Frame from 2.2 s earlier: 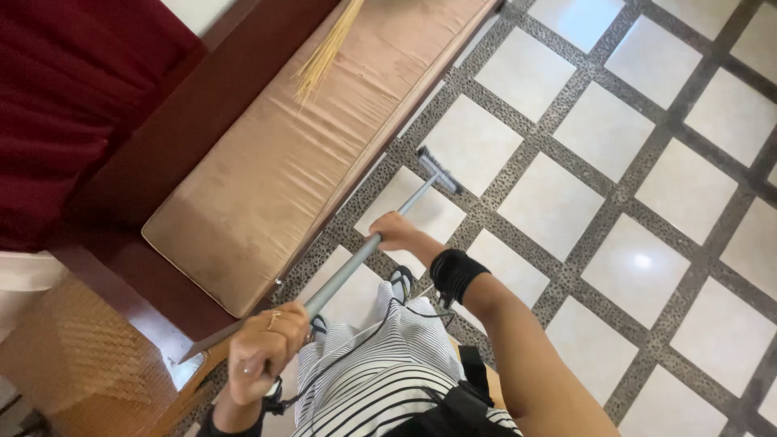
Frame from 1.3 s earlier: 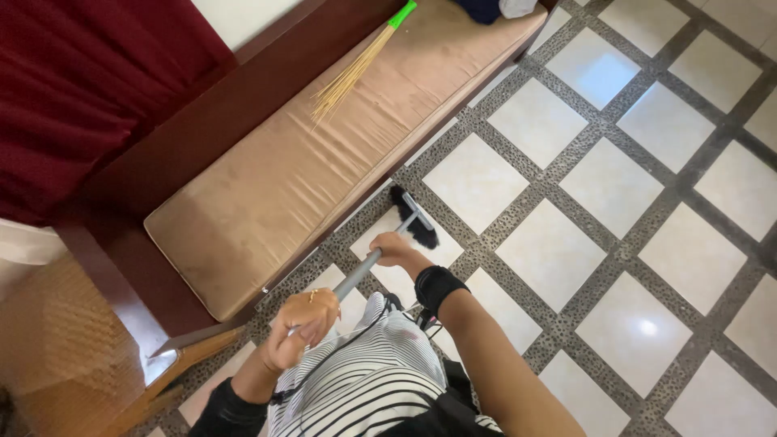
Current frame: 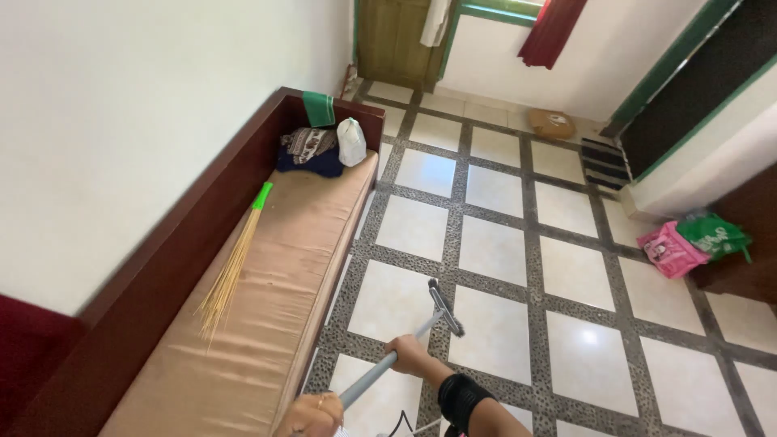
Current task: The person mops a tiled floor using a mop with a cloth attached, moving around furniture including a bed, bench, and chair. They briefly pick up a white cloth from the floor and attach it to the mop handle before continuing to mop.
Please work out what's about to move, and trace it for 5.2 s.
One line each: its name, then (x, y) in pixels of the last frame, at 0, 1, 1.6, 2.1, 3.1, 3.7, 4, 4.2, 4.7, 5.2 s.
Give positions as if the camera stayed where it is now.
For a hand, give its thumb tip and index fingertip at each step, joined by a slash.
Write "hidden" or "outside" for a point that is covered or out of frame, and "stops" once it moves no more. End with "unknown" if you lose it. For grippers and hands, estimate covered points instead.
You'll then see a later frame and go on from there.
broom with gray handle and black bristles: (386, 362) (421, 275) (469, 199) (456, 163) (495, 212) (520, 165) (542, 204) (531, 199) (520, 100) (554, 170)
left hand: (328, 430)/(309, 435) (395, 206)/(388, 236) (439, 108)/(428, 143) (439, 76)/(426, 99) (501, 112)/(480, 120) (542, 56)/(513, 73) (552, 99)/(526, 108) (550, 107)/(525, 112) (543, 29)/(523, 35) (568, 51)/(553, 82)
right hand: (387, 362)/(390, 359) (418, 278)/(418, 289) (450, 232)/(462, 246) (437, 196)/(445, 211) (467, 256)/(473, 259) (484, 214)/(491, 214) (510, 249)/(518, 260) (502, 244)/(509, 253) (484, 134)/(491, 149) (527, 214)/(524, 228)

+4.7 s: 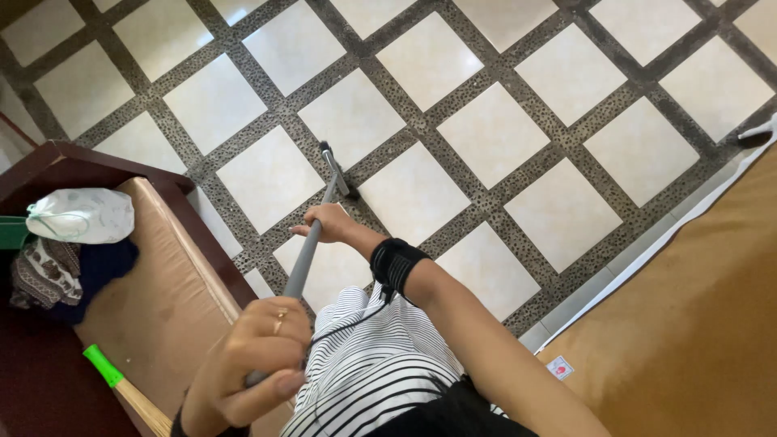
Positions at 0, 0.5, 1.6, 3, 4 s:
broom with gray handle and black bristles: (312, 238) (443, 269) (418, 216) (529, 117) (505, 120)
left hand: (301, 382)/(267, 379) (334, 234)/(361, 273) (317, 179)/(323, 215) (476, 32)/(461, 72) (472, 13)/(442, 58)
right hand: (295, 234)/(321, 232) (433, 260)/(445, 275) (411, 226)/(419, 225) (503, 141)/(512, 152) (476, 145)/(486, 160)

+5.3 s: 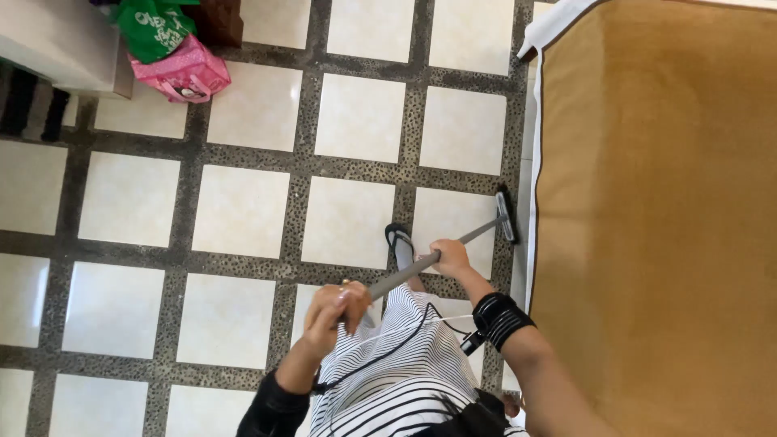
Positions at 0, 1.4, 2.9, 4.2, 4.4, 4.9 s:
broom with gray handle and black bristles: (422, 263) (385, 154) (300, 45) (178, 113) (228, 93) (224, 79)
left hand: (335, 296)/(342, 328) (324, 157)/(336, 195) (248, 45)/(251, 67) (95, 130)/(110, 173) (165, 111)/(184, 138) outside/(225, 9)
right hand: (417, 255)/(436, 254) (391, 175)/(395, 165) (311, 66)/(328, 64) (213, 147)/(229, 137) (254, 125)/(266, 115) (262, 149)/(268, 134)

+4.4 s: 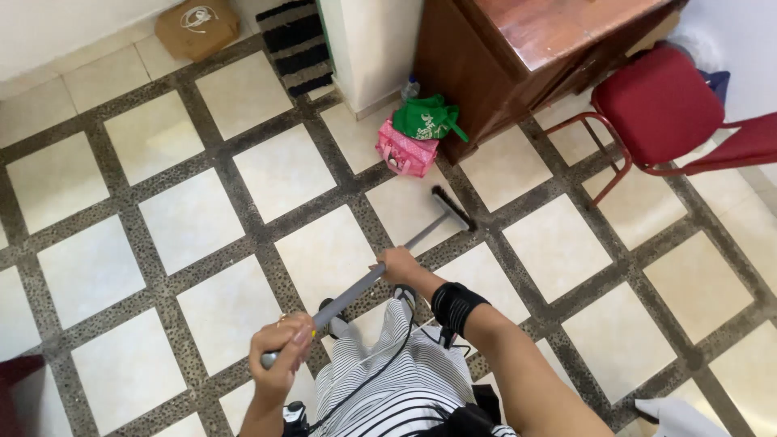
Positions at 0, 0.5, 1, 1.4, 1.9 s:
broom with gray handle and black bristles: (370, 278) (369, 330) (347, 323) (130, 381) (119, 422)
left hand: (302, 337)/(288, 368) outside (208, 399)/(267, 417) outside outside
right hand: (367, 271)/(382, 272) (344, 328)/(362, 317) (361, 319)/(370, 309) (166, 367)/(191, 351) (209, 429)/(212, 415)

